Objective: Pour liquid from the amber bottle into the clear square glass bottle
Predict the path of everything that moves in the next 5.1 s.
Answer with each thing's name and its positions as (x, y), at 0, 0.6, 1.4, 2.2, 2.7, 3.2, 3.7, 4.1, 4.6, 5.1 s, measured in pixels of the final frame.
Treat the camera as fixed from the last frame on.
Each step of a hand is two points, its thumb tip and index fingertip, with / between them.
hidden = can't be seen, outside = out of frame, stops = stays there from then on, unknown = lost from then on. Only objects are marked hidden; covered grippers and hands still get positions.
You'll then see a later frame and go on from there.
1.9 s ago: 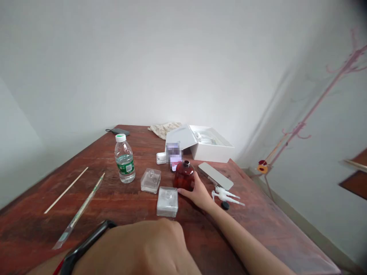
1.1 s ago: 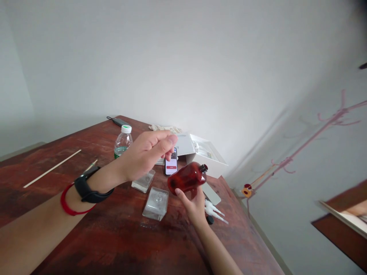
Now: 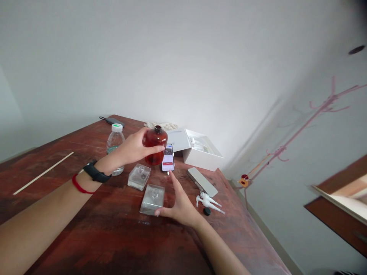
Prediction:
amber glass bottle: (155, 145) (150, 142) (153, 162) (162, 192) (160, 191) (160, 192) (160, 192) (160, 192) (161, 191) (164, 191)
clear square glass bottle: (153, 199) (153, 200) (182, 172) (182, 172) (179, 173) (178, 174) (177, 174) (177, 174) (180, 167) (179, 163)
left hand: (165, 148)/(158, 135) (160, 139)/(151, 132) (162, 168)/(158, 152) (162, 207)/(166, 180) (156, 208)/(162, 184) (156, 207)/(161, 183) (156, 207)/(161, 182) (157, 208)/(162, 182) (157, 209)/(162, 180) (157, 207)/(164, 178)
right hand: (154, 217)/(169, 171) (153, 217)/(159, 190) (182, 177)/(188, 169) (182, 177)/(188, 169) (180, 178)/(186, 170) (179, 178)/(185, 170) (178, 179)/(185, 171) (178, 179)/(184, 172) (182, 176)/(188, 169) (183, 177)/(190, 169)

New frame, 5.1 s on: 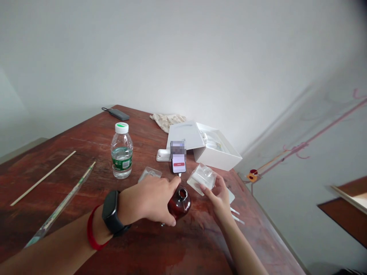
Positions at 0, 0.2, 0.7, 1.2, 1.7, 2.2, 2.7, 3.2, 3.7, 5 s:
amber glass bottle: (178, 205) (179, 206) (179, 205) (180, 205) (182, 204) (181, 204) (180, 205) (179, 205) (181, 205) (189, 210)
clear square glass bottle: (202, 179) (202, 180) (200, 181) (198, 181) (195, 182) (196, 182) (195, 181) (193, 181) (197, 179) (203, 179)
left hand: (172, 227)/(178, 186) (172, 225)/(178, 186) (175, 223)/(180, 190) (177, 222)/(181, 191) (178, 222)/(180, 191) (177, 223)/(180, 191) (179, 221)/(181, 189) (178, 218)/(179, 187) (180, 219)/(185, 184) (187, 225)/(202, 175)
right hand: (199, 185)/(206, 174) (200, 185)/(207, 174) (198, 188)/(204, 177) (197, 189)/(202, 177) (194, 190)/(199, 179) (193, 190)/(198, 178) (193, 191)/(199, 177) (189, 193)/(195, 178) (195, 189)/(200, 174) (206, 186)/(208, 173)

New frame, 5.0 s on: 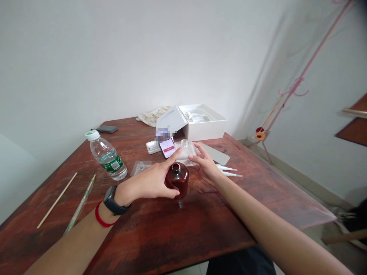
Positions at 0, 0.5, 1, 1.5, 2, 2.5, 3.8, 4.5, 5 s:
left hand: (178, 193)/(182, 149) (179, 193)/(181, 149) (178, 193)/(179, 152) (179, 193)/(180, 153) (178, 193)/(179, 152) (179, 192)/(179, 152) (179, 192)/(178, 153) stops
right hand: (187, 156)/(190, 146) (185, 157)/(185, 146) (181, 166)/(181, 149) stops

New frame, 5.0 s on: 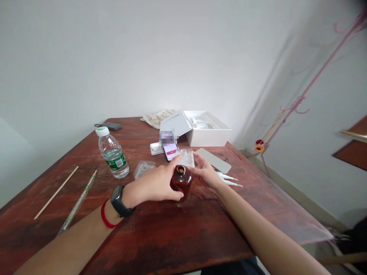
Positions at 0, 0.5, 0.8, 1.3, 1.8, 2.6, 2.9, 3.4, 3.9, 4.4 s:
amber glass bottle: (181, 183) (181, 182) (181, 180) (181, 175) (178, 176) (178, 174) stops
clear square glass bottle: (186, 159) (191, 156) (195, 153) (201, 151) (199, 154) (200, 155) (200, 156) stops
left hand: (181, 196)/(180, 158) (181, 197)/(178, 154) (184, 197)/(179, 161) (186, 186)/(181, 159) (183, 181)/(178, 160) (181, 182)/(174, 157) (181, 182)/(175, 158) (180, 182)/(176, 157) (180, 182)/(176, 157) (184, 184)/(176, 158)
right hand: (185, 170)/(187, 154) (191, 161)/(191, 150) (195, 157)/(197, 148) (207, 152)/(204, 145) (208, 151)/(200, 146) (212, 149)/(201, 148) (212, 149)/(200, 147) (211, 147)/(199, 147) stops

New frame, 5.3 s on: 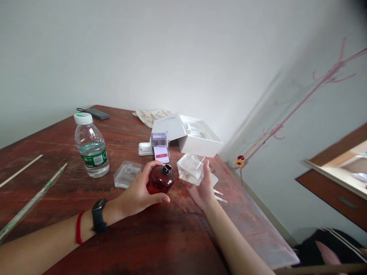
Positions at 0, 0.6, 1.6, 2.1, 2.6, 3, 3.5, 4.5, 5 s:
right hand: (206, 159)/(190, 158) (203, 161)/(189, 158) (197, 166)/(191, 160) (197, 167)/(190, 161) (198, 165)/(189, 160) (199, 165)/(187, 160) (197, 165)/(184, 160) (194, 170)/(190, 151) (192, 174)/(190, 151)

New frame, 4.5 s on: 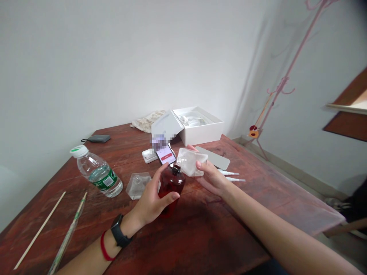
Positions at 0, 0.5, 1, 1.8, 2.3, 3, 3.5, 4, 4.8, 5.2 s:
left hand: (178, 193)/(168, 163) (180, 192)/(170, 169) stops
right hand: (195, 163)/(188, 144) (194, 168)/(188, 144) (194, 171)/(191, 145) (194, 170)/(193, 150) stops

